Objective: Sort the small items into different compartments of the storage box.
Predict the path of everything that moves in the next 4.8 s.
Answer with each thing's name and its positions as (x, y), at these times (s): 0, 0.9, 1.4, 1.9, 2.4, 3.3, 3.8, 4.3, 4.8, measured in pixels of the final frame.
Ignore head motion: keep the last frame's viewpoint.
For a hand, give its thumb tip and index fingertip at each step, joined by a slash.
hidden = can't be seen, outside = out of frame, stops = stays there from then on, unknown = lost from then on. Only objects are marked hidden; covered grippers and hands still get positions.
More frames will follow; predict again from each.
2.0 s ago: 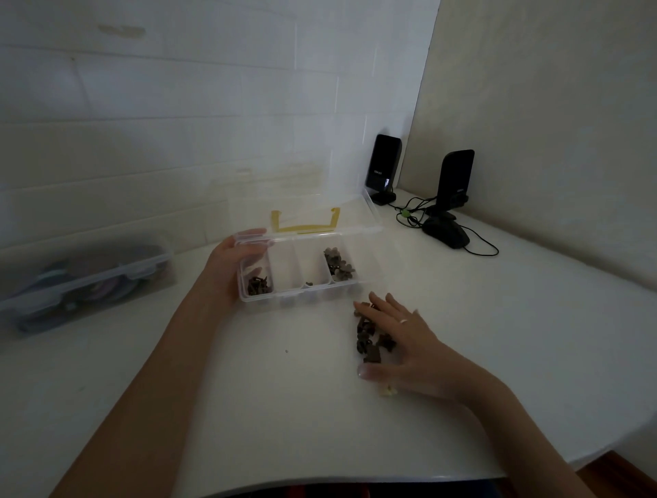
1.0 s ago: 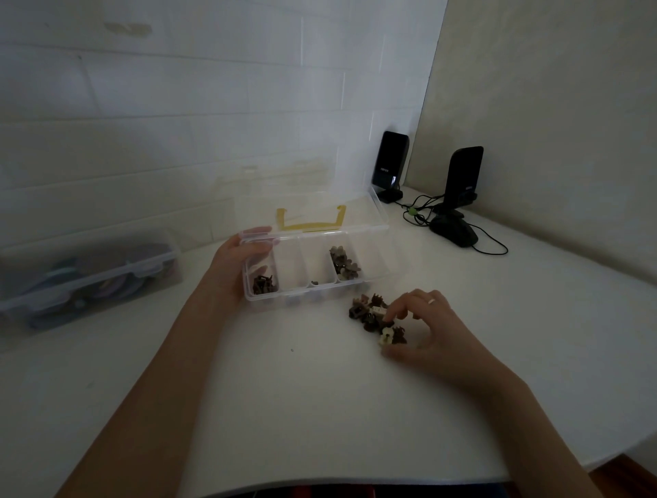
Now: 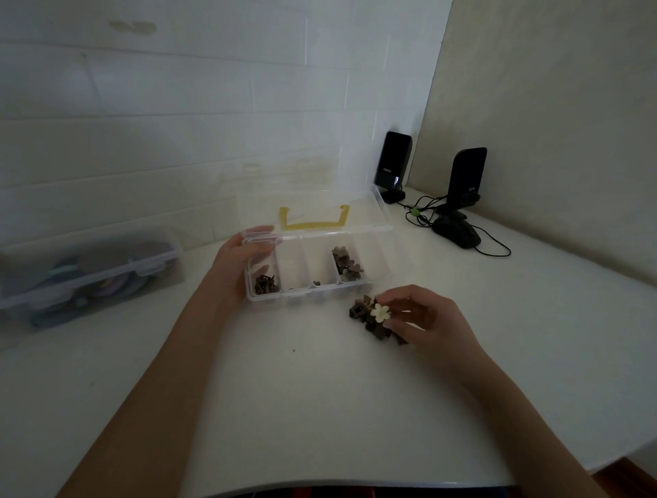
cream flower hair clip: (380, 313) (345, 240) (337, 241) stops
small cream hair clip: hidden hidden hidden (384, 312) (377, 307) (388, 269) (377, 274) (362, 275) (362, 275)
left hand: (276, 243)/(275, 227) (276, 243)/(275, 226) (278, 244)/(275, 227) (276, 244)/(273, 229) (276, 244)/(274, 228) (269, 244)/(269, 223) (254, 259)/(268, 221) stops
right hand: (384, 323)/(378, 304) (348, 241)/(348, 239) (359, 242)/(344, 237) (393, 306)/(378, 300) (383, 311)/(364, 299) (392, 273)/(391, 268) (378, 280)/(377, 277) (382, 297)/(392, 308) (403, 359)/(412, 332)

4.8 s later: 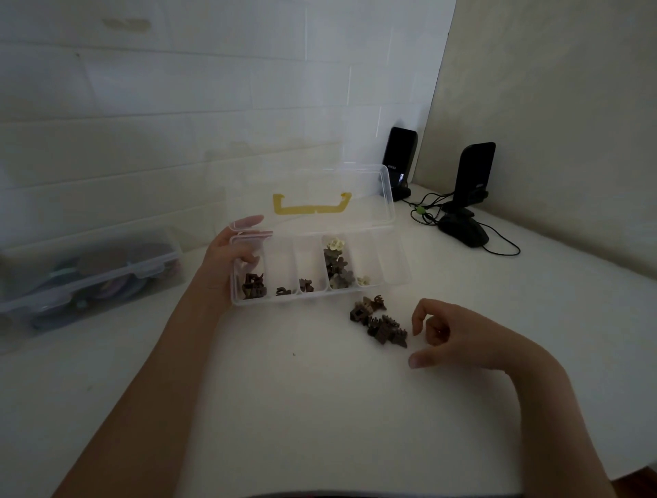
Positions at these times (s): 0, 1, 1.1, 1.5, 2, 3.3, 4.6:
small cream hair clip: (424, 349) (371, 260) (371, 261) (365, 264) hidden hidden hidden
dark brown hair clip: (357, 315) (357, 315) (357, 315) (357, 315) (357, 315) (348, 290) (256, 262)
left hand: (254, 256)/(264, 220) (255, 255)/(266, 220) (255, 255)/(266, 220) (256, 255)/(265, 220) (250, 251)/(257, 220) (253, 253)/(260, 221) (245, 237)/(261, 221)
right hand: (406, 363)/(415, 336) (370, 268)/(369, 253) (371, 268)/(364, 254) (373, 268)/(365, 262) (381, 294)/(362, 294) (344, 299)/(339, 289) (333, 261)/(317, 255)

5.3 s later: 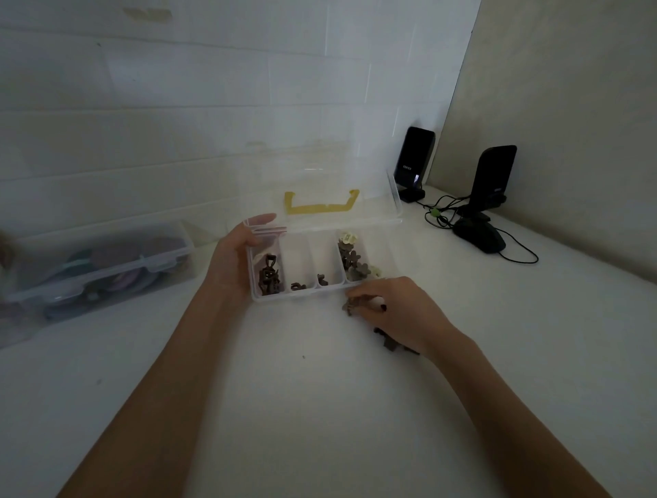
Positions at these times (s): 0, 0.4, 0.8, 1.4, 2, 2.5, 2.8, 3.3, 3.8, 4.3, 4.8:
beige hair clip: (351, 305) (354, 294) (327, 268) (318, 280) stops
reddish brown hair clip: (391, 307) (391, 307) (391, 307) (391, 307) (391, 307) (393, 302) (424, 274) hidden hidden hidden hidden
black hair clip: hidden hidden hidden (383, 327) (383, 327) (383, 327) (383, 327) (383, 327) (383, 327) (368, 322) (285, 268)
right hand: (355, 306)/(345, 297) (352, 300)/(354, 292) (330, 271)/(329, 261) (367, 268)/(353, 260) (405, 307)/(382, 292) (392, 309)/(387, 301) (416, 281)/(424, 277) (407, 290)/(399, 280) (393, 315)/(371, 307) (382, 320)/(362, 314) (296, 275)/(293, 270)

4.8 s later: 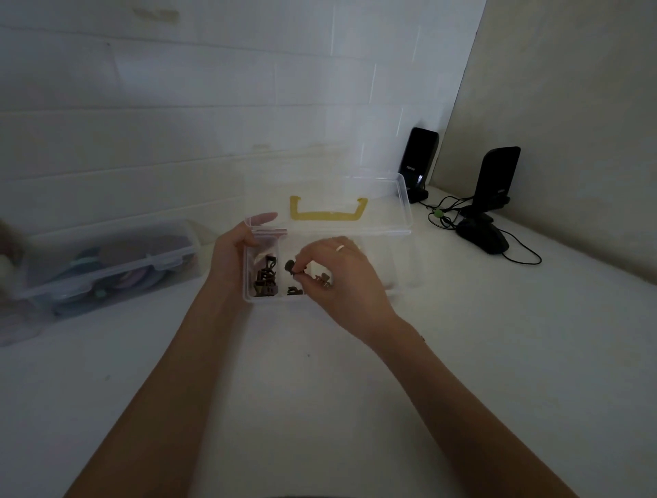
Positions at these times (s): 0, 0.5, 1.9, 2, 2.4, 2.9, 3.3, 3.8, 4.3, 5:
black hair clip: (291, 267) (294, 286) stops
brown square hair clip: (393, 343) (393, 343) (398, 310) (394, 300) (356, 278) (272, 269) stops
taupe hair clip: (403, 333) (403, 333) (403, 333) (403, 333) (403, 333) (403, 333) (403, 333) (403, 331) (395, 323) (368, 281)
right hand: (301, 274)/(298, 269) (400, 266)/(392, 264) (392, 314)/(399, 311) (389, 303)/(394, 301) (346, 283)/(359, 275) (291, 258)/(278, 252) (404, 294)/(395, 290) (402, 341)/(392, 327) (391, 334)/(385, 317) (368, 289)/(363, 275)

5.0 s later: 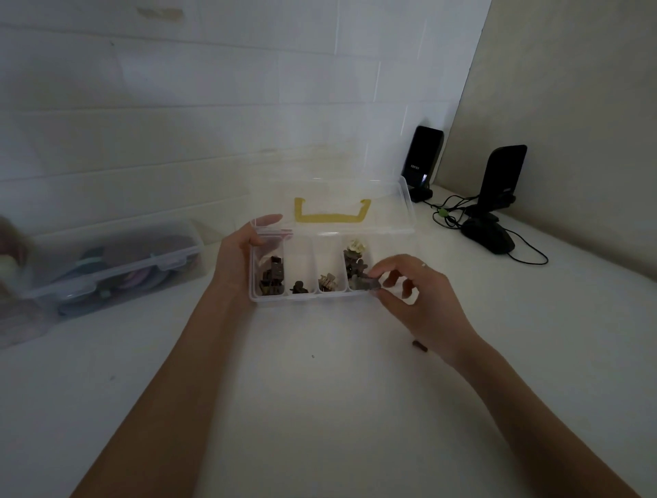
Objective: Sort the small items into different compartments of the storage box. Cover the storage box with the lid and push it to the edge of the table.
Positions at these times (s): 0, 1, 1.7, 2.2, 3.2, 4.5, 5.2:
clear compartment box with yellow handle: (334, 255) (337, 256) (337, 256) (336, 255) (336, 256) (335, 256) (347, 269)
taupe hair clip: (373, 282) (413, 261) (332, 284) (326, 277) (326, 277) (326, 277) hidden
brown hair clip: (420, 345) (420, 345) (420, 345) (420, 345) (423, 325) hidden hidden
left hand: (265, 241)/(283, 220) (266, 236)/(285, 216) (266, 240)/(287, 218) (265, 243)/(286, 219) (267, 236)/(285, 218) (270, 242)/(283, 216) (282, 236)/(288, 231)
right hand: (372, 290)/(368, 276) (415, 267)/(416, 264) (333, 282)/(338, 280) (334, 273)/(326, 274) (420, 331)/(416, 328) (411, 220)/(405, 210) (449, 215)/(421, 227)

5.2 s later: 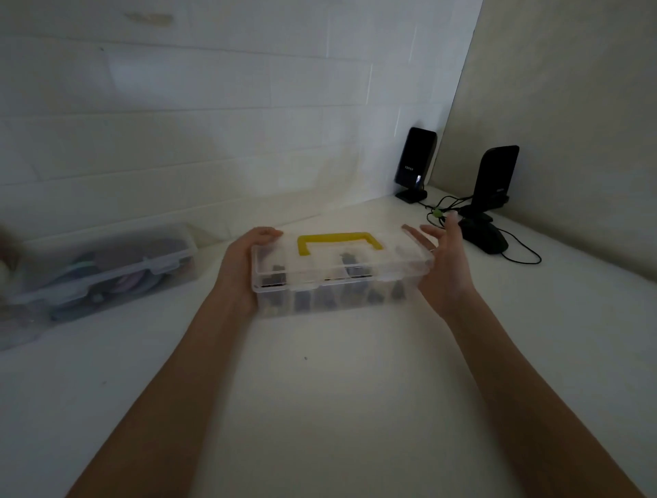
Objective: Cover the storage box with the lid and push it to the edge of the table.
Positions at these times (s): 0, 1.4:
clear compartment box with yellow handle: (340, 271) (322, 264)
left hand: (274, 239)/(280, 233) (301, 270)/(311, 235)
right hand: (441, 216)/(414, 228) (365, 259)/(358, 234)

